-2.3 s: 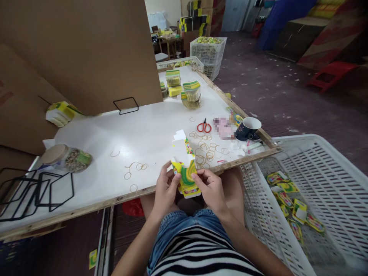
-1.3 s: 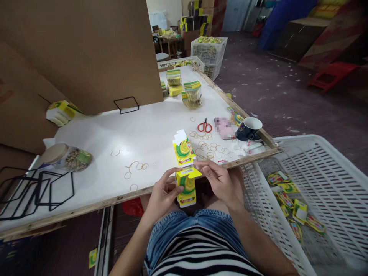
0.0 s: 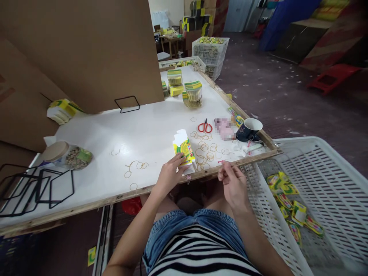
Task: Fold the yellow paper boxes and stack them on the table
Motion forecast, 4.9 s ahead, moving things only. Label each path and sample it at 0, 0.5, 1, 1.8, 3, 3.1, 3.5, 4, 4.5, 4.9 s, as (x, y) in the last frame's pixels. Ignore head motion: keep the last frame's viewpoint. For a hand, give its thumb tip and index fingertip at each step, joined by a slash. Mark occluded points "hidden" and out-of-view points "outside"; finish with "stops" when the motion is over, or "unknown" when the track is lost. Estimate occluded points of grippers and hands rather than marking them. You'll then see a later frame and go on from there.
yellow paper box: (185, 153) (193, 162) (181, 180) (182, 180) (185, 182) (186, 183) (205, 176) hidden hidden hidden
yellow paper box: hidden (183, 149) (183, 149) (183, 149) (183, 149) (183, 149) (183, 149) (185, 151) (189, 155) (182, 176)
left hand: (187, 166)/(189, 159) (179, 178)/(178, 165) (175, 178)/(182, 172) (179, 183)/(175, 161) (183, 183)/(182, 166) (184, 183)/(181, 165) (198, 178)/(197, 159) (186, 168)/(187, 157) (189, 180)/(197, 173) (173, 176)/(180, 167)
right hand: (225, 164)/(222, 166) (199, 168)/(202, 164) (185, 177)/(185, 173) (188, 178)/(186, 164) (189, 175)/(188, 166) (189, 175)/(187, 164) (218, 168)/(220, 159) (209, 163)/(206, 165) (198, 161)/(199, 160) (191, 175)/(190, 171)

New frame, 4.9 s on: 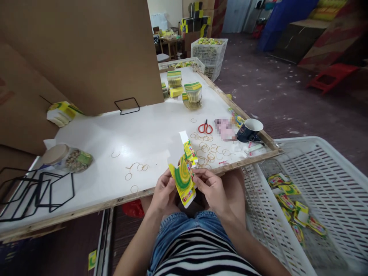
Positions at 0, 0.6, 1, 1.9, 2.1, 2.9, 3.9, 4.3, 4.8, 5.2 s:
yellow paper box: (183, 179) (184, 180) (186, 173) (189, 190) (189, 190) (192, 189) hidden hidden hidden hidden
yellow paper box: (189, 149) (189, 149) (189, 149) (189, 149) (189, 149) (189, 149) (197, 160) (185, 182) (185, 179) (188, 180)
left hand: (175, 178)/(182, 169) (182, 180)/(185, 167) (182, 177)/(170, 162) (187, 194)/(181, 172) (187, 193)/(178, 167) (188, 190)/(186, 170) (192, 186)/(203, 180) (175, 177)/(185, 172) (181, 175)/(180, 169) (185, 187)/(177, 164)
right hand: (193, 177)/(192, 173) (190, 182)/(188, 175) (191, 178)/(192, 178) (194, 176)/(192, 178) (195, 174)/(194, 165) (194, 177)/(190, 171) (207, 168)/(205, 169) (194, 180)/(193, 174) (190, 180)/(191, 182) (193, 181)/(192, 163)

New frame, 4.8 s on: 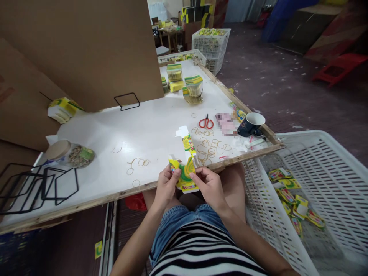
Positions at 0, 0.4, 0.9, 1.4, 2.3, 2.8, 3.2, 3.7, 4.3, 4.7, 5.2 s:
yellow paper box: (185, 173) (188, 174) (191, 183) (189, 180) (324, 165) hidden hidden hidden hidden hidden hidden
yellow paper box: (187, 143) (187, 143) (187, 143) (187, 143) (185, 148) (200, 149) (183, 173) (183, 171) (185, 185) (184, 184) (184, 180)
left hand: (181, 169)/(180, 163) (185, 180)/(177, 159) (188, 185)/(181, 162) (187, 180)/(186, 165) (188, 162)/(188, 152) (191, 179)/(197, 170) (175, 174)/(184, 170) (180, 169)/(182, 165) (183, 186)/(180, 171) (183, 185)/(181, 166) (182, 182)/(182, 165)
right hand: (190, 174)/(191, 176) (192, 174)/(192, 157) (196, 168)/(195, 159) (192, 174)/(188, 164) (236, 156)/(234, 153) (204, 160)/(201, 161) (191, 172)/(190, 169) (188, 174)/(188, 176) (192, 175)/(189, 170) (196, 167)/(194, 158) (190, 175)/(186, 163)

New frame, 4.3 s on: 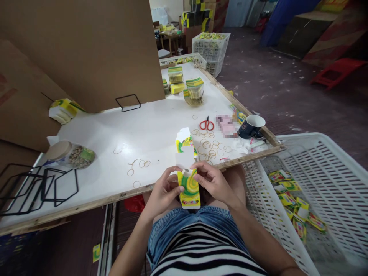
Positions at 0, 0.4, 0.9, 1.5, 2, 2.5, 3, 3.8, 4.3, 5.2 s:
yellow paper box: (189, 185) (188, 184) (187, 180) (205, 174) hidden hidden hidden hidden hidden hidden
yellow paper box: (184, 143) (184, 143) (184, 143) (184, 143) (187, 146) (196, 155) (191, 155) (189, 169) (190, 166) (193, 184)
left hand: (185, 187)/(182, 172) (185, 185)/(183, 167) (184, 183)/(183, 166) (196, 174)/(194, 157) (185, 161)/(190, 158) (184, 166)/(185, 158) (180, 156)/(181, 164) (184, 171)/(192, 165) (189, 175)/(176, 154) (189, 183)/(188, 170)
right hand: (193, 176)/(190, 170) (198, 168)/(195, 159) (191, 176)/(188, 164) (219, 164)/(219, 157) (210, 159)/(209, 160) (203, 163)/(201, 163) (198, 161)/(197, 162) (195, 171)/(194, 165) (195, 173)/(198, 161) (201, 175)/(193, 171)

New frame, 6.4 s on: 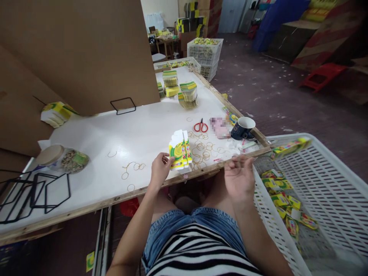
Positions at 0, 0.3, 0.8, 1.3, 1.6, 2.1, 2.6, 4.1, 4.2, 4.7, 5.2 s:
yellow paper box: (180, 153) (183, 152) (183, 164) (182, 177) (181, 179) (179, 177) (182, 182) (237, 152) (267, 145) hidden hidden
yellow paper box: hidden hidden hidden (175, 146) (175, 146) (175, 146) (175, 146) (175, 146) (180, 150) (191, 161) (173, 181)
left hand: (174, 156)/(170, 155) (175, 159)/(171, 162) (176, 178)/(173, 184) (181, 180)/(188, 171) (179, 176)/(183, 172) (178, 172)/(177, 172) (180, 186)/(176, 168) (187, 171)/(184, 153) (183, 168)/(184, 154) (186, 184)/(185, 168) (175, 178)/(182, 170)
right hand: (252, 157)/(242, 159) (209, 160)/(211, 160) (187, 170)/(186, 156) (187, 174)/(191, 164) (187, 172)/(188, 162) (185, 173)/(186, 166) (188, 175)/(185, 169) (237, 162)/(233, 158) (239, 162)/(232, 157) (198, 166)/(196, 166) (184, 178)/(185, 174)

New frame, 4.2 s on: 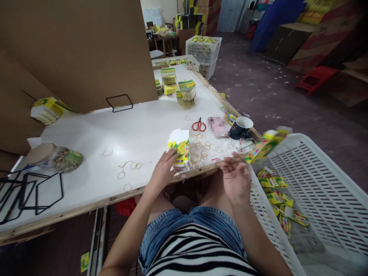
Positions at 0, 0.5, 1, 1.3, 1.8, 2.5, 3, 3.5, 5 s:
yellow paper box: (179, 150) (191, 163) (173, 184) (175, 178) (173, 199) (173, 188) (178, 184) hidden hidden
yellow paper box: hidden (174, 149) (174, 149) (174, 149) (174, 149) (174, 149) (174, 149) (177, 154) (173, 176)
left hand: (182, 168)/(182, 154) (184, 185)/(184, 169) (173, 179)/(181, 171) (177, 174)/(172, 165) (179, 193)/(175, 177) (178, 186)/(177, 169) (184, 182)/(180, 162) (176, 168)/(181, 164) (175, 177)/(167, 164)
right hand: (238, 162)/(231, 158) (196, 166)/(195, 167) (183, 179)/(184, 175) (183, 175)/(186, 176) (185, 177)/(184, 180) (183, 179)/(180, 168) (197, 170)/(199, 163) (201, 164)/(199, 168) (182, 178)/(185, 178)

